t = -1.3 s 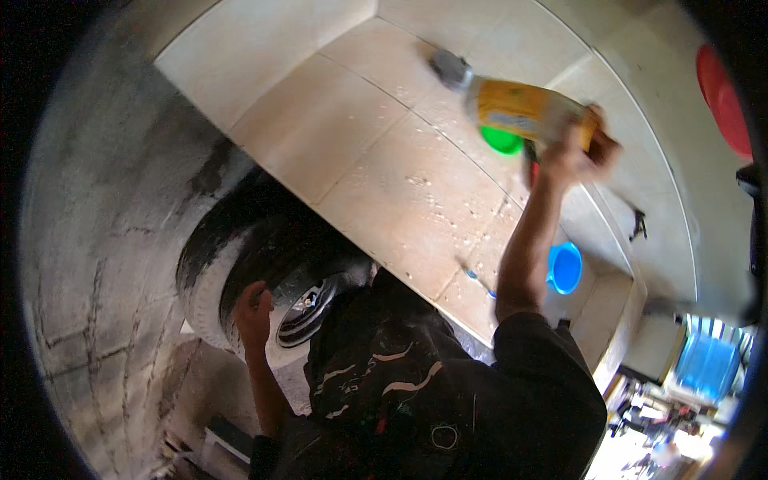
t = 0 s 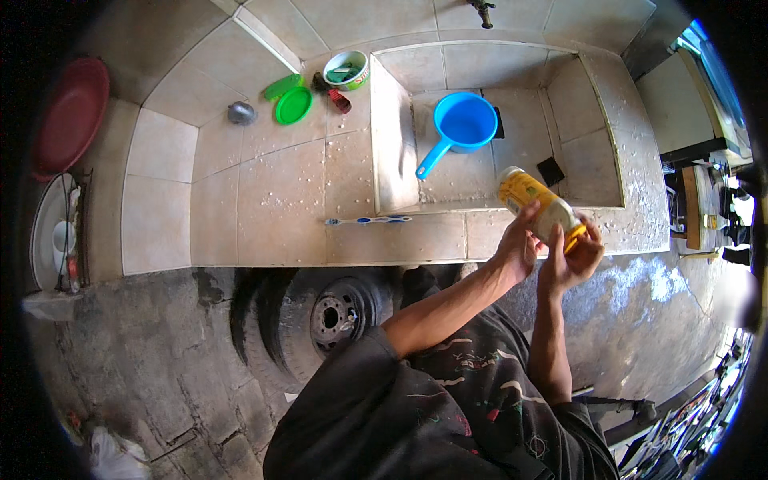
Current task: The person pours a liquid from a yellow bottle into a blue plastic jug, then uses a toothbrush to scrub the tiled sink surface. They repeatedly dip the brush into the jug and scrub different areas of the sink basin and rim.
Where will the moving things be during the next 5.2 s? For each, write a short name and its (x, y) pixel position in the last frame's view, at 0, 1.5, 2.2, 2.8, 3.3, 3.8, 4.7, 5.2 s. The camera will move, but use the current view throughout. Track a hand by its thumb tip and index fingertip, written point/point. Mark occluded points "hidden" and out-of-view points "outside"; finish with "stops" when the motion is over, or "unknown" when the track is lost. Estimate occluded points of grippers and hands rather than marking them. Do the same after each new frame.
white bottle with yellow label and lid: (540, 208) (544, 145) (610, 146) (598, 100) (601, 107) (588, 98) (549, 47) (526, 54)
left hand: (529, 202)/(544, 205) (543, 142)/(568, 155) (609, 141)/(623, 154) (608, 101)/(614, 111) (607, 104)/(614, 115) (595, 90)/(604, 98) (569, 56)/(572, 63) (533, 56)/(541, 62)
right hand: (558, 227)/(579, 233) (547, 168)/(560, 145) (606, 162)/(622, 143) (602, 119)/(609, 100) (600, 128)/(606, 108) (597, 110)/(596, 99) (560, 62)/(559, 51) (542, 67)/(544, 54)

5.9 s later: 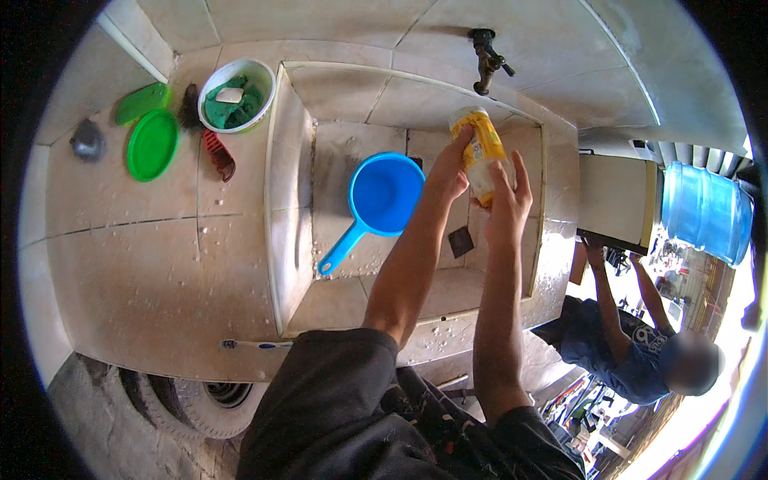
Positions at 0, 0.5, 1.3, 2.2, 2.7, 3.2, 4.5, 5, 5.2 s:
white bottle with yellow label and lid: (480, 152) (487, 149) (488, 196) (533, 260) (504, 233) (498, 209) (476, 136) (481, 134) (473, 132)
left hand: (462, 126)/(480, 131) (503, 147)/(492, 150) (485, 165)/(487, 166) (549, 305)/(547, 260) (486, 192)/(493, 176) (478, 144)/(469, 129) (348, 253)/(398, 226) (351, 250)/(401, 227) (350, 254)/(396, 233)
right hand: (494, 167)/(511, 153) (475, 181)/(499, 160) (511, 224)/(510, 196) (519, 266)/(504, 249) (525, 262)/(509, 228) (519, 241)/(498, 207) (490, 139)/(497, 124) (490, 140)/(492, 126) (493, 150)/(491, 133)

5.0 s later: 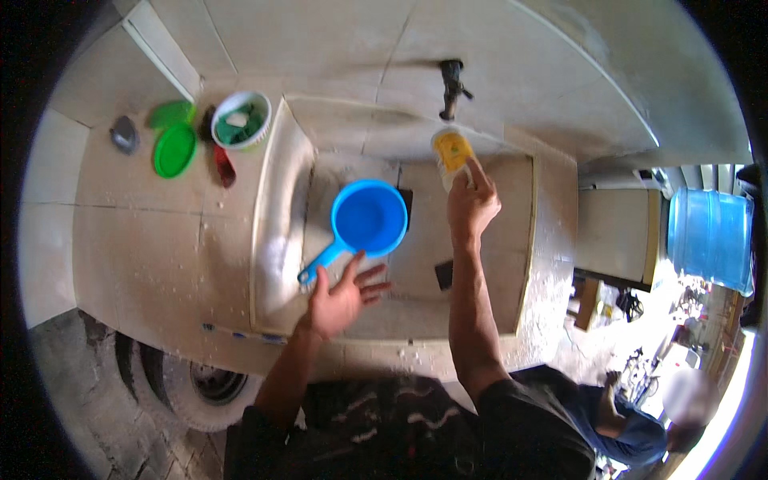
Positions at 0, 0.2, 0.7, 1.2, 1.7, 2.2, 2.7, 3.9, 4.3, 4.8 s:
white bottle with yellow label and lid: (454, 158) (443, 156) (447, 166) (437, 158) (464, 204) (471, 240) (432, 171) (431, 155) (448, 161) (433, 164)
left hand: (316, 256)/(370, 243) (317, 260)/(367, 249) (313, 254)/(364, 242) (317, 259)/(368, 247) (341, 241)/(374, 221) (415, 195)/(420, 181) (363, 272)/(364, 231) (360, 247)/(376, 230) (357, 256)/(379, 237) (369, 263)/(390, 247)
right hand: (462, 163)/(467, 151) (462, 173)/(464, 157) (465, 174)/(466, 158) (457, 173)/(461, 161) (486, 223)/(473, 208) (488, 259)/(477, 236) (453, 182)/(455, 169) (450, 174)/(453, 161) (466, 179)/(466, 168) (456, 180)/(457, 174)

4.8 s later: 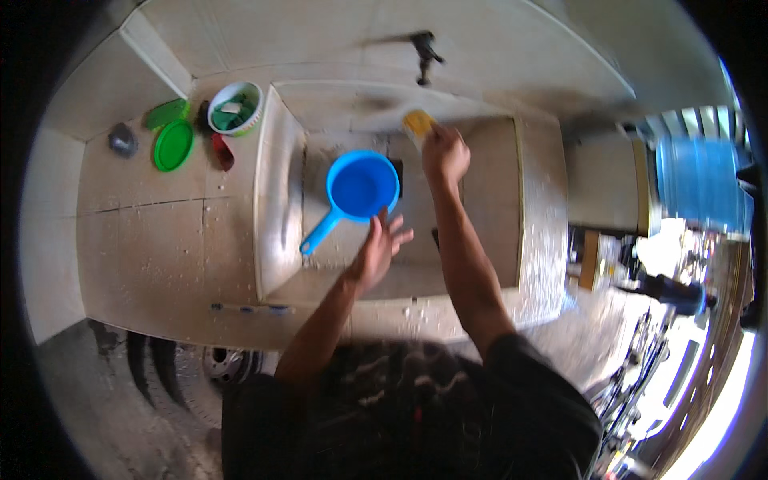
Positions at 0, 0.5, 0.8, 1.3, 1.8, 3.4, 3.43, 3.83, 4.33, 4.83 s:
white bottle with yellow label and lid: (418, 125) (516, 275) (567, 347) (587, 361) (586, 301) (521, 222) stops
left hand: (369, 222)/(387, 211) (466, 227)/(474, 241) (548, 307)/(536, 300) (563, 336)/(553, 335) (565, 302)/(547, 288) (620, 307)/(621, 305) (627, 314)/(628, 312) (631, 400)/(629, 402) (645, 404)/(641, 401) (638, 352)/(632, 346)
right hand: (442, 141)/(442, 136) (461, 276)/(476, 265) (531, 352)/(554, 340) (559, 361)/(564, 354) (564, 307)/(559, 305) (525, 305)/(521, 306) (526, 306)/(522, 307) (528, 325)/(525, 326) (596, 280)/(593, 276) (606, 262)/(607, 258)

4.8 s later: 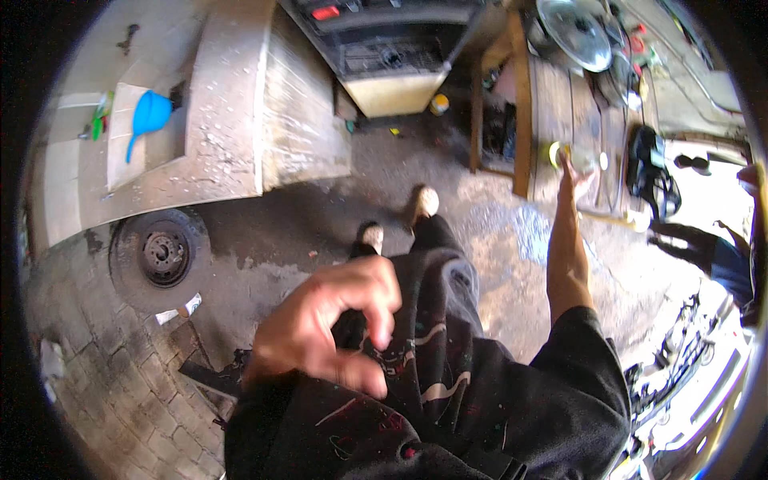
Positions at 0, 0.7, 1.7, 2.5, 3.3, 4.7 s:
clear bottle of yellowish liquid: (575, 157) (253, 195) (95, 247) (85, 196) (130, 146) (90, 150)
small white bottle cap: (604, 161) (281, 143) hidden (57, 206) (73, 222) (51, 199)
left hand: (380, 385)/(376, 346) (233, 287)/(233, 288) (103, 257)/(96, 242) (82, 202)/(82, 191) (97, 221)/(96, 211) (70, 185)/(66, 179)
right hand: (573, 158)/(587, 156) (295, 210)/(300, 157) (126, 259)/(120, 232) (105, 207)/(110, 181) (144, 147)/(154, 126) (95, 152)/(107, 125)

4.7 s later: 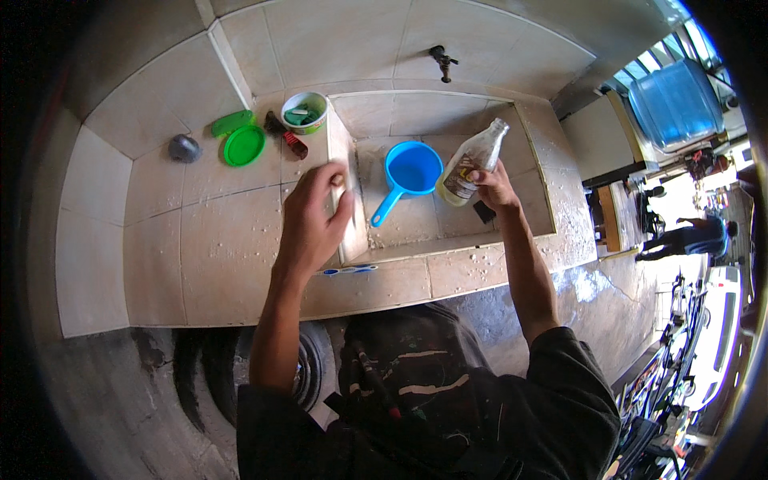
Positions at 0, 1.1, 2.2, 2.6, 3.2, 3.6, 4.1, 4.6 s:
clear bottle of yellowish liquid: (472, 164) (622, 394) (548, 248) (529, 241) (542, 237) hidden hidden hidden
small white bottle cap: (338, 180) (637, 380) hidden hidden (542, 237) hidden hidden hidden
left hand: (348, 195)/(345, 171) (603, 381)/(617, 369) (530, 251)/(528, 244) (514, 246)/(510, 239) (552, 301)/(542, 291) (486, 339)/(478, 331) (434, 384)/(420, 380) (394, 206)/(374, 200)
right hand: (472, 176)/(465, 150) (574, 391)/(587, 378) (534, 332)/(532, 334) (529, 340)/(524, 343) (531, 316)/(530, 320) (548, 324)/(540, 326) (507, 311)/(507, 315) (476, 303)/(473, 305)

